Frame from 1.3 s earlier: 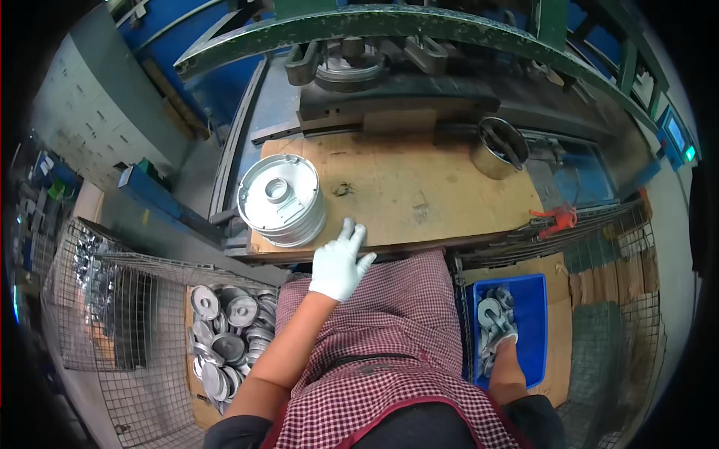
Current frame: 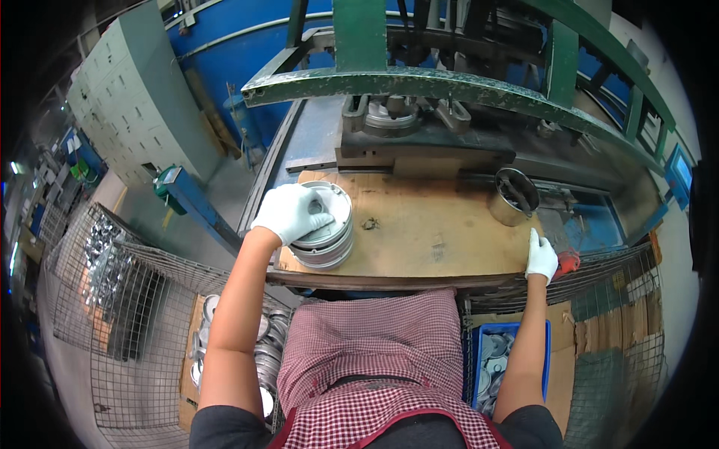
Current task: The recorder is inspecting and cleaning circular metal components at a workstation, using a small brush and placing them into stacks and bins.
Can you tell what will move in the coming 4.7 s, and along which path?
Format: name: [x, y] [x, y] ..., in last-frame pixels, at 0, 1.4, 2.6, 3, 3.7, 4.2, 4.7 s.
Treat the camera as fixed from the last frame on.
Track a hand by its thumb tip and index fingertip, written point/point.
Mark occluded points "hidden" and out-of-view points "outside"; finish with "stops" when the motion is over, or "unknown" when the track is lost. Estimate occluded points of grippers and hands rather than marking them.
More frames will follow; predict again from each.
small dark-handled brush: [518, 198] [527, 193] [469, 111] [530, 128] hidden hidden hidden
left hand: [328, 218]/[316, 209] [328, 172]/[317, 180] [330, 177]/[317, 191] [325, 177]/[314, 189] [302, 167]/[296, 161] [268, 406]/[259, 407] [253, 417]/[251, 427]
right hand: [533, 231]/[538, 241] [530, 201]/[536, 197] [467, 120]/[476, 113] [529, 133]/[536, 132] [528, 238]/[543, 228] [554, 238]/[548, 217] [548, 213]/[543, 196]

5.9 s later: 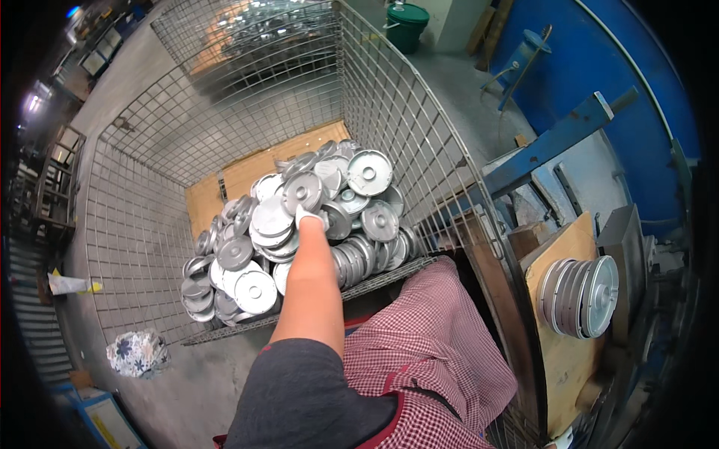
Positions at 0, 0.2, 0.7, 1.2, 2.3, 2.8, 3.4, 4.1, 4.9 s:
small dark-handled brush: hidden hidden hidden hidden [591, 392] [591, 392] [618, 408] [650, 321] [646, 284]
round silver metal cover: [303, 194] [295, 195] [322, 215] [313, 224] [622, 302] [624, 318] stops
left hand: [296, 203]/[311, 207] [296, 209]/[303, 204] [329, 225]/[342, 227] [305, 228]/[310, 224] [608, 247]/[594, 244] [643, 251]/[628, 226] [623, 268]/[611, 250] [628, 281]/[609, 259] [628, 284]/[608, 264]
right hand: [567, 430]/[574, 430] [568, 434]/[574, 434] [575, 421]/[579, 422] [568, 421]/[567, 424] [568, 418]/[566, 419] [583, 410]/[583, 419] [609, 418]/[607, 418] [650, 327]/[647, 328] [647, 289]/[641, 288]

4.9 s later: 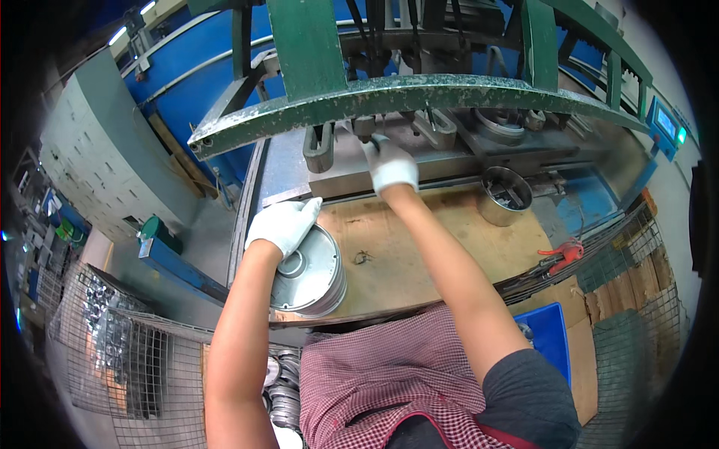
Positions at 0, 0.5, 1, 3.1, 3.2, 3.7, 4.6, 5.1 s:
small dark-handled brush: [365, 137] [395, 171] [511, 194] stops
red air blow gun: [566, 254] [566, 254] [566, 254] [566, 254] [566, 254] [567, 249] [509, 130] [494, 120]
left hand: [319, 202]/[305, 217] [310, 201]/[301, 209] [313, 201]/[303, 205] [241, 253]/[236, 235] [250, 235]/[245, 219] [304, 198]/[292, 222] [302, 202]/[292, 213] [307, 205]/[298, 207]
right hand: [364, 142]/[372, 143] [411, 185]/[415, 178] [521, 198]/[527, 191] [360, 211]/[354, 204] [419, 234]/[421, 220] [553, 247]/[578, 243] [502, 143]/[514, 136] [489, 134]/[502, 131]

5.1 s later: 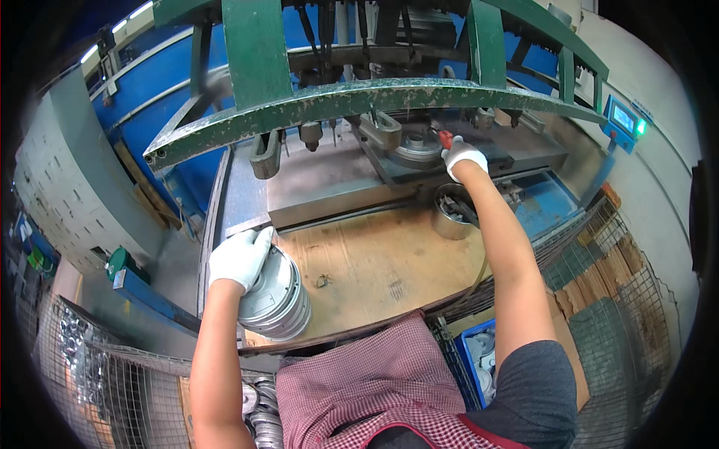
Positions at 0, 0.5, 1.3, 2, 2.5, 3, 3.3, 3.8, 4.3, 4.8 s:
red air blow gun: [445, 139] [532, 200] [531, 253] [531, 253] [531, 253] [531, 253] [531, 253] [524, 248] [462, 261] [375, 287]
round silver metal cover: [417, 144] [417, 144] [317, 166] [353, 276] [358, 291] stops
round silver metal cover: [261, 283] [261, 283] [261, 283] [261, 283] [263, 250] [317, 164] [315, 162] [307, 162] stops
left hand: [268, 232]/[259, 235] [268, 230]/[261, 241] [269, 229]/[260, 242] [252, 226]/[247, 222] [278, 282]/[266, 274] [320, 180]/[313, 173] [312, 177]/[309, 169] [339, 206]/[330, 198] [362, 327]/[340, 302] [364, 320]/[343, 309]
right hand: [441, 153]/[454, 149] [520, 208]/[532, 203] [332, 179]/[340, 170] [365, 300]/[374, 290] [477, 241]/[485, 237] [482, 244]/[488, 251] [483, 245]/[488, 253] [514, 240]/[528, 235] [457, 274]/[467, 257] [379, 298]/[388, 281]

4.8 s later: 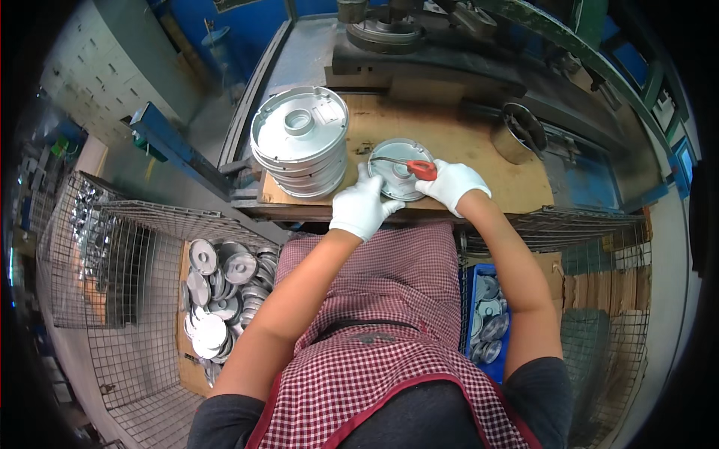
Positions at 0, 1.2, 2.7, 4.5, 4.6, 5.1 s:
red air blow gun: [421, 169] [571, 206] stops
round silver metal cover: [401, 169] [425, 204] hidden hidden hidden hidden
left hand: [395, 206]/[377, 187] [404, 266]/[385, 218] [274, 104]/[266, 106] [311, 83]/[301, 96] [309, 81]/[301, 92] [309, 78]/[302, 83]
right hand: [421, 185]/[434, 173] [564, 229]/[562, 233] [537, 172]/[542, 178] [533, 174]/[532, 165] [534, 170]/[533, 171] [522, 139]/[532, 133]

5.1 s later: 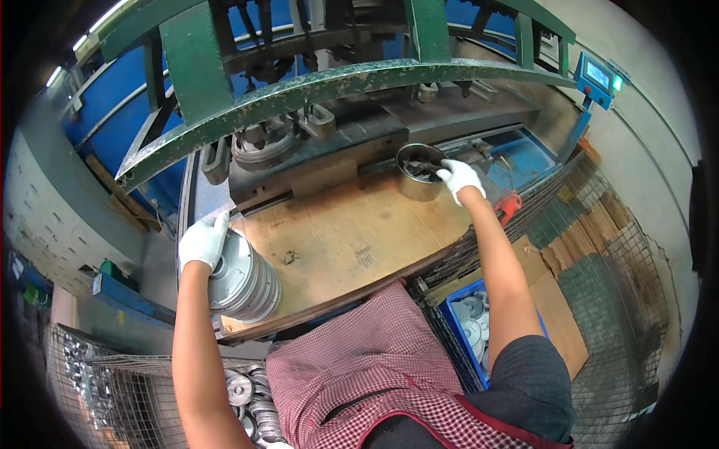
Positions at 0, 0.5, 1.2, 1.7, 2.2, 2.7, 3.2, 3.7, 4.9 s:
small dark-handled brush: [429, 168] [431, 168] [436, 152] [373, 84] [432, 158] [431, 176] hidden hidden hidden
left hand: [225, 214]/[222, 217] [224, 215]/[220, 217] [224, 218]/[220, 232] [227, 218]/[223, 234] [225, 220]/[220, 229] [226, 217]/[223, 228] [238, 211]/[235, 225] [241, 205]/[242, 216] [235, 206]/[236, 219]
right hand: [438, 174]/[445, 163] [441, 177]/[444, 167] [433, 159]/[442, 149] [378, 85]/[382, 89] [440, 152]/[449, 150] [441, 202]/[457, 181] [466, 193]/[473, 193] [466, 193]/[473, 193] [460, 186]/[470, 187]

